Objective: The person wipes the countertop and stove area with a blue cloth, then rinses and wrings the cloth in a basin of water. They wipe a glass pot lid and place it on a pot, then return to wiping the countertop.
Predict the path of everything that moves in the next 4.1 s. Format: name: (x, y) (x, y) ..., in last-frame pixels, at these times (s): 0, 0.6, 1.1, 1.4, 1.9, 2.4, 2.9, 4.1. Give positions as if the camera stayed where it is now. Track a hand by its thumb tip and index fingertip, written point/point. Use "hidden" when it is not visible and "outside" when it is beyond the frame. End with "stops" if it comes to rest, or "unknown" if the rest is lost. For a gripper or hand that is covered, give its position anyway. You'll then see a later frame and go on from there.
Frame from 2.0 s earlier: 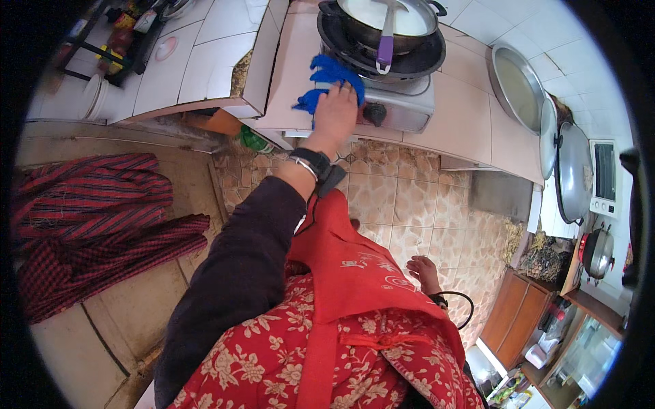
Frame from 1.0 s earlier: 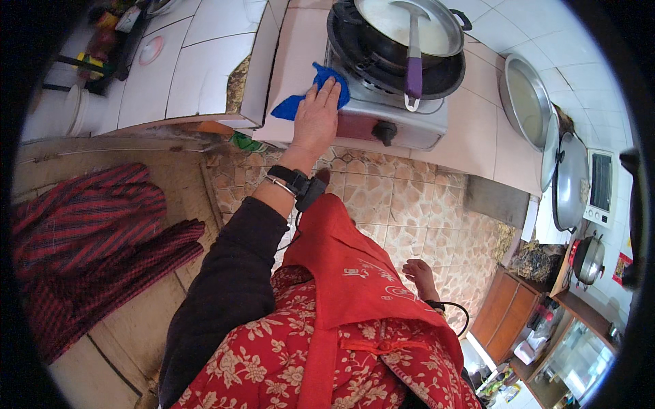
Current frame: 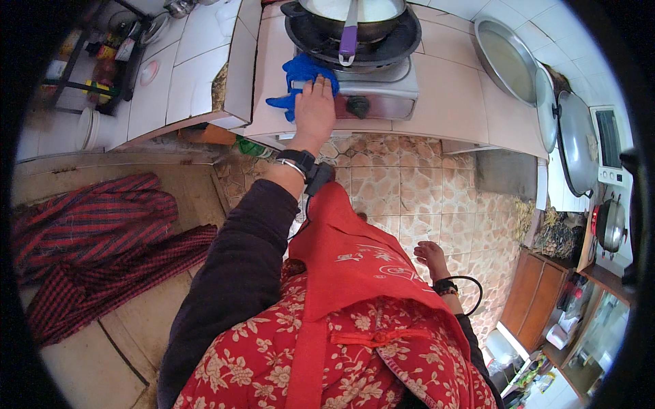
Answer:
blue cloth: (305, 78) (358, 91) (372, 86) (374, 87) (380, 85) (382, 86) (424, 139) (400, 107)
left hand: (325, 98)/(326, 79) (396, 99)/(397, 82) (404, 101)/(406, 89) (405, 99)/(409, 86) (417, 86)/(415, 73) (399, 115)/(400, 101) (405, 104)/(412, 89) (404, 128)/(406, 125)
right hand: (422, 245)/(418, 243) (422, 252)/(418, 252) (424, 252)/(421, 250) (422, 262)/(418, 261) (416, 272)/(412, 270) (416, 269)/(413, 267) (415, 266)/(412, 264) (419, 263)/(415, 261)

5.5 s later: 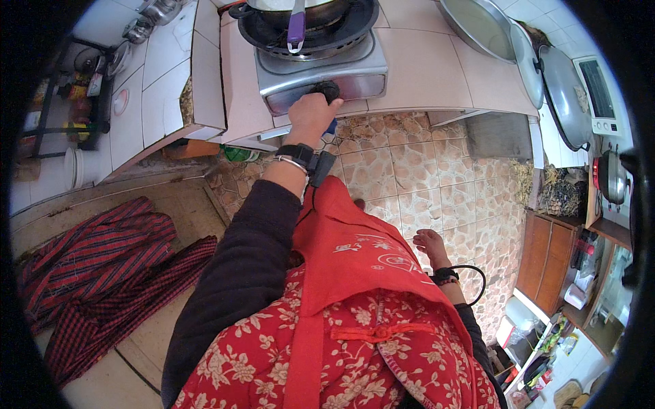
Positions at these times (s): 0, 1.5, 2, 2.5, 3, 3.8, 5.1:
blue cloth: (332, 126) (268, 114) (264, 110) (349, 144) (417, 82) (373, 44) outside
left hand: (339, 103)/(320, 109) (274, 109)/(266, 104) (294, 114)/(295, 103) (343, 124)/(342, 121) (415, 75)/(409, 55) (400, 45)/(399, 32) (384, 5)/outside
right hand: (420, 233)/(417, 233) (420, 234)/(416, 234) (428, 231)/(425, 230) (436, 244)/(429, 243) (463, 206)/(459, 205) (488, 175)/(484, 177) (507, 162)/(503, 164)

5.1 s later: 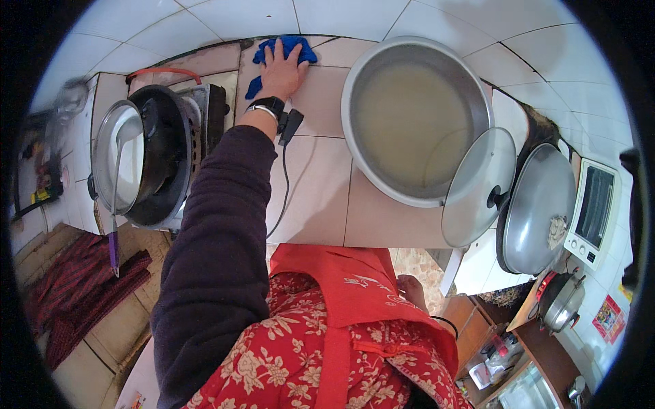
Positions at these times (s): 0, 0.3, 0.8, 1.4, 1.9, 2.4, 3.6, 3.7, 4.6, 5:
blue cloth: (287, 49) (315, 60) (322, 165) (305, 219) (262, 161) (309, 183) (328, 193) (328, 194) (318, 196) (313, 198)
glass pot lid with black knob: (479, 187) (479, 187) (479, 187) (479, 187) (479, 187) (479, 187) (491, 207) (508, 216) (554, 202) (555, 189)
left hand: (305, 63)/(298, 44) (332, 82)/(333, 64) (331, 189)/(337, 172) (309, 236)/(315, 229) (266, 178)/(267, 163) (309, 200)/(316, 190) (317, 211)/(329, 205) (317, 212)/(329, 204) (309, 214)/(318, 207) (306, 213)/(314, 206)
right hand: (402, 278)/(399, 276) (404, 275)/(400, 273) (418, 281)/(415, 278) (430, 282)/(427, 277) (422, 269)/(420, 267) (461, 253)/(461, 245) (500, 202)/(512, 191) (518, 209)/(530, 198) (562, 191)/(567, 182) (560, 175)/(563, 168)

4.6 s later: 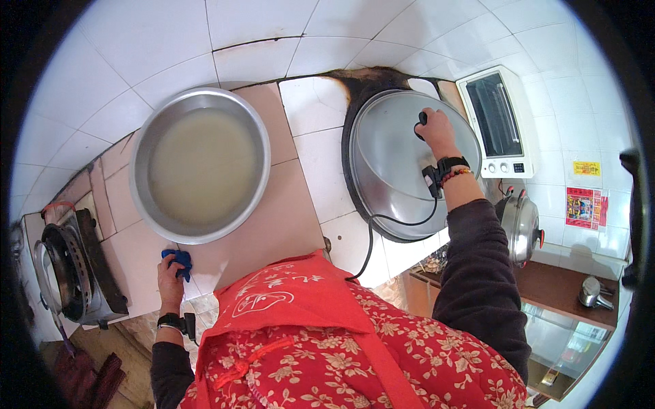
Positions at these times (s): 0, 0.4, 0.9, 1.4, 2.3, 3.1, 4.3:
blue cloth: (178, 261) (176, 264) (176, 265) (178, 259) (178, 273) (157, 195) (124, 170)
glass pot lid with black knob: (411, 143) (410, 131) stops
left hand: (179, 278)/(180, 269) (177, 278)/(178, 270) (175, 279)/(177, 272) (176, 269)/(179, 264) (173, 275)/(172, 266) (128, 199)/(146, 182) (112, 177)/(118, 155)
right hand: (420, 125)/(424, 113) (413, 112)/(415, 102) (415, 112)/(417, 100) (417, 117)/(428, 103) (259, 217)/(254, 207) (186, 175)/(188, 170) (221, 124)/(218, 111)

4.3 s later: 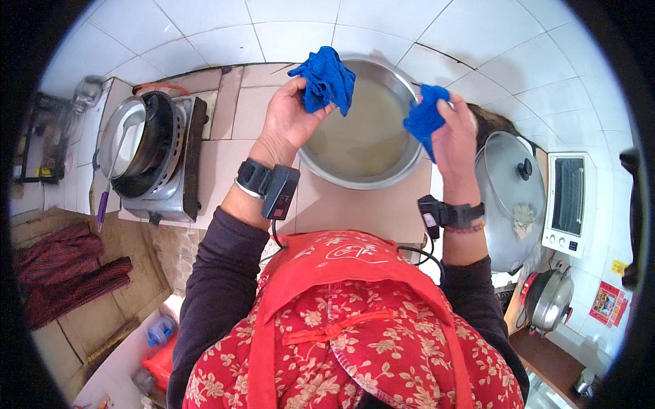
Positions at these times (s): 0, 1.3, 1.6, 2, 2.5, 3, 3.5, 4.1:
blue cloth: (326, 80) (397, 83) (368, 125) (368, 126) (358, 131) (364, 111) (368, 121) (371, 117)
left hand: (304, 78)/(318, 65) (305, 101)/(309, 93) (299, 104)/(302, 93) (347, 157)/(359, 130) (343, 133)/(335, 124) (342, 97)/(349, 108) (346, 105)/(363, 118) (365, 104)/(378, 110)
right hand: (442, 102)/(439, 92) (440, 60)/(426, 51) (417, 121)/(426, 99) (389, 147)/(375, 111) (374, 141)/(373, 128) (372, 102)/(367, 102) (379, 95)/(379, 94) (370, 102)/(369, 102)

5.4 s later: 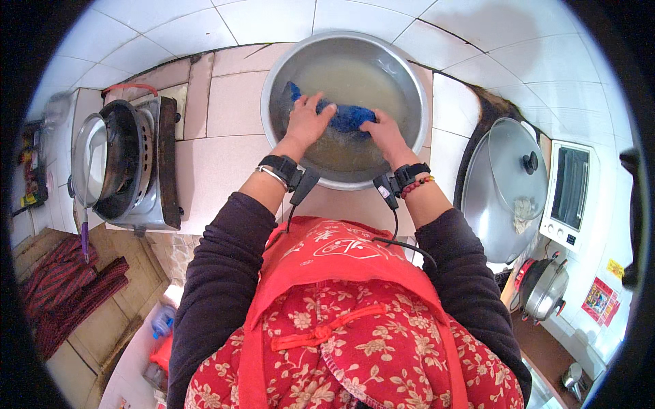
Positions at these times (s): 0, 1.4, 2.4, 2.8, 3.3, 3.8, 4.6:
blue cloth: (346, 117) (362, 109) (345, 119) (350, 107) (346, 104) (342, 103) (339, 113)
left hand: (332, 110)/(318, 94) (355, 99)/(365, 110) (330, 135)/(334, 113) (330, 93)/(338, 96) (323, 82)/(351, 98) (338, 92)/(353, 95) (320, 99)/(308, 83)
right hand: (361, 125)/(362, 117) (362, 83)/(356, 87) (364, 132)/(358, 110) (365, 107)/(355, 95) (358, 92)/(360, 86) (335, 107)/(332, 98) (361, 106)/(368, 101)

